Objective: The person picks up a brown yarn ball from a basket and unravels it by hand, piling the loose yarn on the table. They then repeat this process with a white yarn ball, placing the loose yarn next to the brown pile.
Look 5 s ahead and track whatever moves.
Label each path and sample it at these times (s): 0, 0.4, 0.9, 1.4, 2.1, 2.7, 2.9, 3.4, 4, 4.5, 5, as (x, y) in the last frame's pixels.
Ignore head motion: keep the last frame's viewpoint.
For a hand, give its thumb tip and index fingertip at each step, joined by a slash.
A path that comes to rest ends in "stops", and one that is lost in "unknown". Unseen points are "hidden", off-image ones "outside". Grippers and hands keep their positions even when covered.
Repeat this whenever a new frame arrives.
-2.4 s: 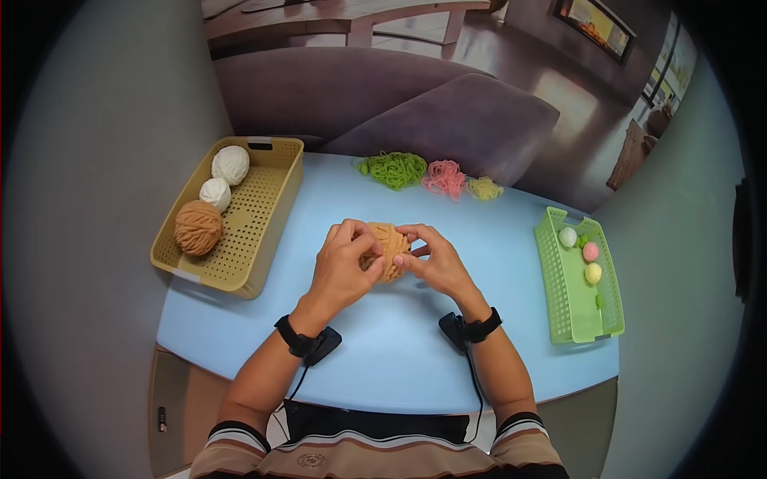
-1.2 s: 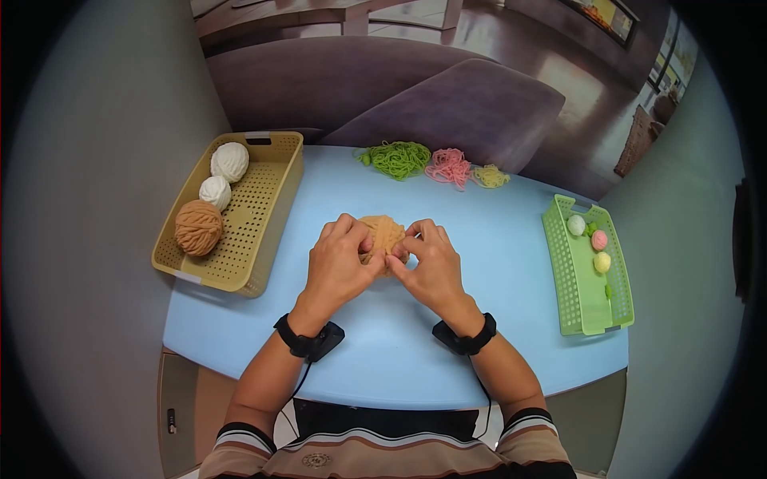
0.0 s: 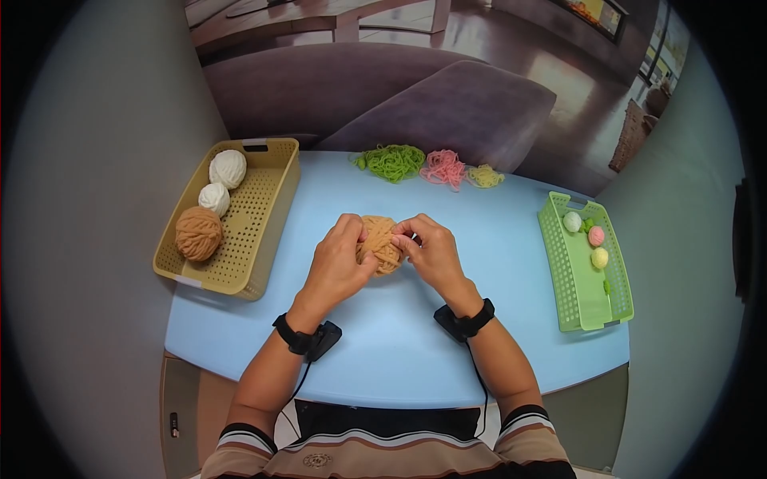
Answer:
left hand: (367, 254)/(361, 236) (376, 260)/(380, 234) (370, 253)/(375, 235) (380, 258)/(375, 239) (364, 252)/(374, 220) (369, 253)/(364, 212) (369, 250)/(367, 212) (376, 249)/(368, 222) (375, 247)/(365, 221) (373, 259)/(370, 219) (363, 236)/(359, 211)
right hand: (396, 238)/(397, 232) (401, 239)/(408, 220) (400, 247)/(403, 218) (398, 250)/(403, 220) (409, 244)/(410, 217) (409, 249)/(411, 206) (411, 246)/(412, 209) (408, 250)/(405, 226) (409, 249)/(403, 224) (406, 249)/(408, 238) (403, 250)/(392, 232)

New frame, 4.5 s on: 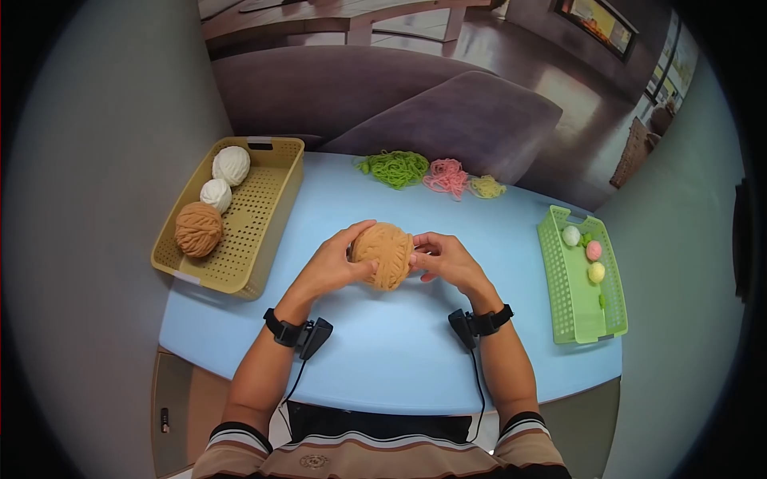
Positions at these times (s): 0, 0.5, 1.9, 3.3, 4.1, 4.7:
left hand: (374, 265)/(372, 225) (366, 242)/(362, 216) (347, 213)/(379, 225) (384, 261)/(390, 228) (376, 252)/(373, 242) (367, 250)/(371, 245)
right hand: (407, 256)/(410, 246) (405, 257)/(395, 239) (404, 247)/(400, 223) (399, 250)/(400, 234) stops

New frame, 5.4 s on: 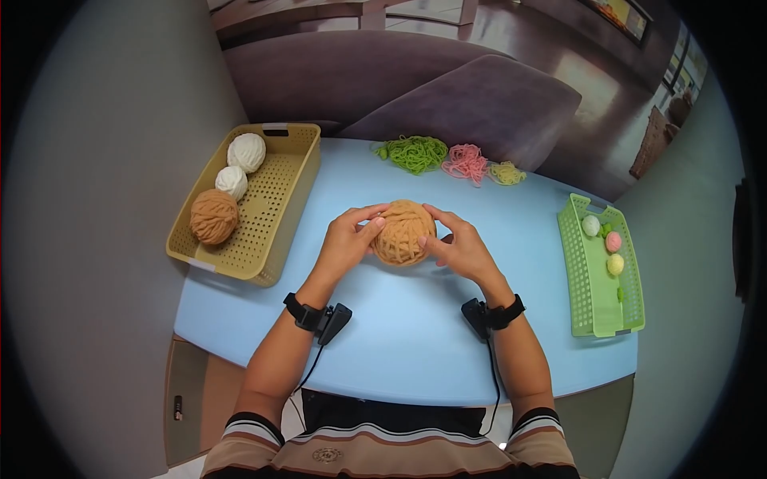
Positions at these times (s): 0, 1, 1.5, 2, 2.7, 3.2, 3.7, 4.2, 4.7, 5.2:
light brown yarn ball: (403, 234) (411, 218) (412, 217) (401, 228) (403, 232) (402, 241) (399, 247) (420, 229) (427, 222) (424, 227)
left hand: (385, 222)/(385, 207) (390, 237)/(392, 224) (386, 231)/(389, 226) (384, 220)/(383, 206) (380, 226)/(387, 204) (380, 221)/(387, 219) (383, 239)/(384, 223) (395, 220)/(406, 204) (406, 209)/(412, 197) (409, 227)/(418, 200)
right hand: (420, 239)/(426, 208) (433, 211)/(431, 202) (433, 208)/(431, 201) (420, 231)/(421, 203) (429, 246)/(432, 216) (428, 261)/(434, 232) (429, 260)/(432, 240) (442, 245)/(441, 210) (443, 238)/(446, 201) (444, 250)/(443, 208)

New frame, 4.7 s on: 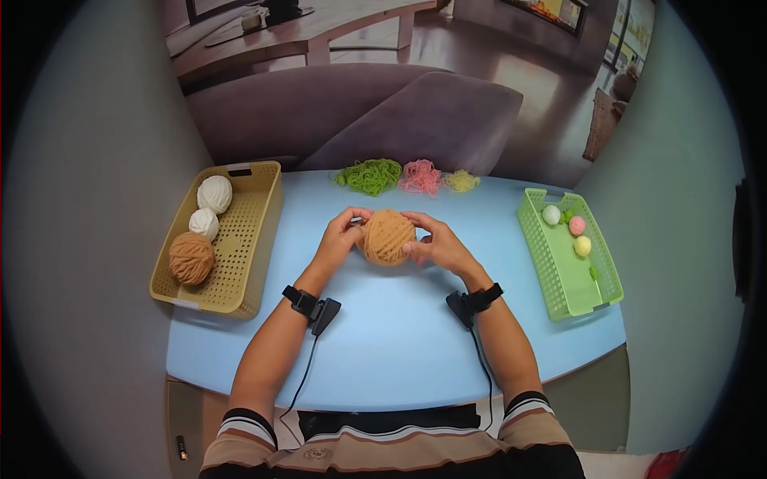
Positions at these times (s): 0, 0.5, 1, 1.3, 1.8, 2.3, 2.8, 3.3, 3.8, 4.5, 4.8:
light brown yarn ball: (387, 238) (384, 243) (383, 251) (382, 256) (379, 248) (375, 256) (376, 245) (376, 251) (381, 253) (391, 245) (395, 246)
left hand: (366, 229)/(370, 217) (371, 245)/(376, 219) (372, 260)/(375, 232) (370, 251)/(373, 227) (377, 256)/(376, 217) (371, 262)/(371, 231) (360, 231)/(365, 225) (357, 237)/(363, 235) (356, 245)/(369, 235) (377, 238)/(384, 221) (378, 241)/(384, 222)
right hand: (403, 251)/(402, 216) (406, 261)/(400, 224) (409, 265)/(401, 233) (406, 257)/(401, 230) (400, 262)/(397, 219) (397, 271)/(392, 233) (400, 254)/(394, 224) (405, 246)/(395, 229) (408, 240)/(399, 229) (396, 249)/(402, 218) (409, 249)/(404, 219)

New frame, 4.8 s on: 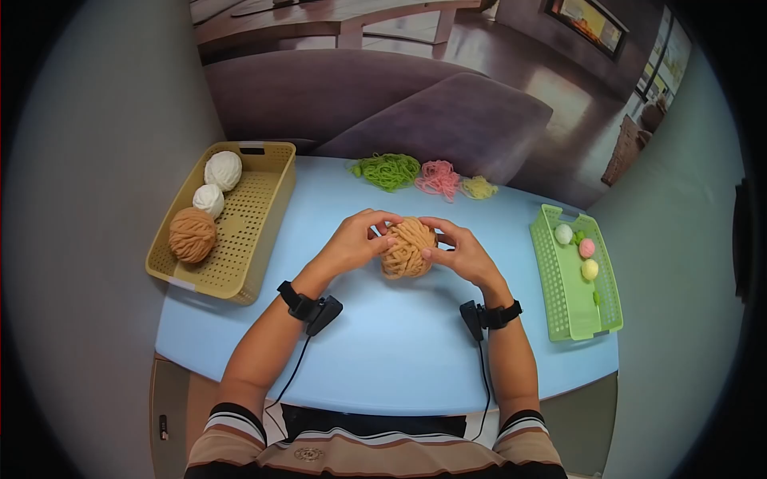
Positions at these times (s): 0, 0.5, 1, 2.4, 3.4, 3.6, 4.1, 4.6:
left hand: (391, 241)/(400, 222) (393, 253)/(392, 233) (390, 251)/(398, 248) (392, 243)/(399, 226) (394, 234)/(392, 229) (395, 234)/(394, 229) (396, 238)/(398, 232) (392, 230)/(388, 231)
right hand: (423, 254)/(421, 221) (425, 274)/(421, 225) (428, 275)/(422, 227) (438, 268)/(434, 212) (428, 271)/(419, 217) stops

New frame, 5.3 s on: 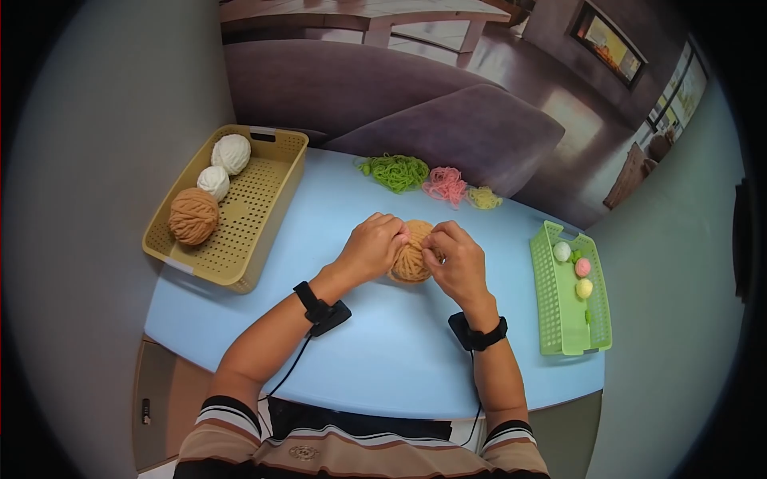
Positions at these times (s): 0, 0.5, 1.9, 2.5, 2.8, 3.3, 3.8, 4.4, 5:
light brown yarn ball: (413, 251) (411, 250) (381, 217) (399, 266) (431, 238) (448, 249) (442, 236) (406, 273) (381, 218)
left hand: (405, 237)/(402, 236) (400, 233)/(397, 231) (372, 207)/(372, 195) (398, 289)/(395, 219) (419, 255)/(391, 192) (408, 235)/(429, 233) (410, 255)/(407, 228) (409, 269)/(407, 237) (372, 221)/(365, 199)
right hand: (429, 250)/(430, 244) (437, 245)/(436, 242) (490, 218)/(486, 216) (410, 267)/(408, 218) (445, 243)/(451, 203) (461, 278)/(480, 226) (450, 260)/(467, 209) (434, 291)/(411, 246) (379, 263)/(379, 266)

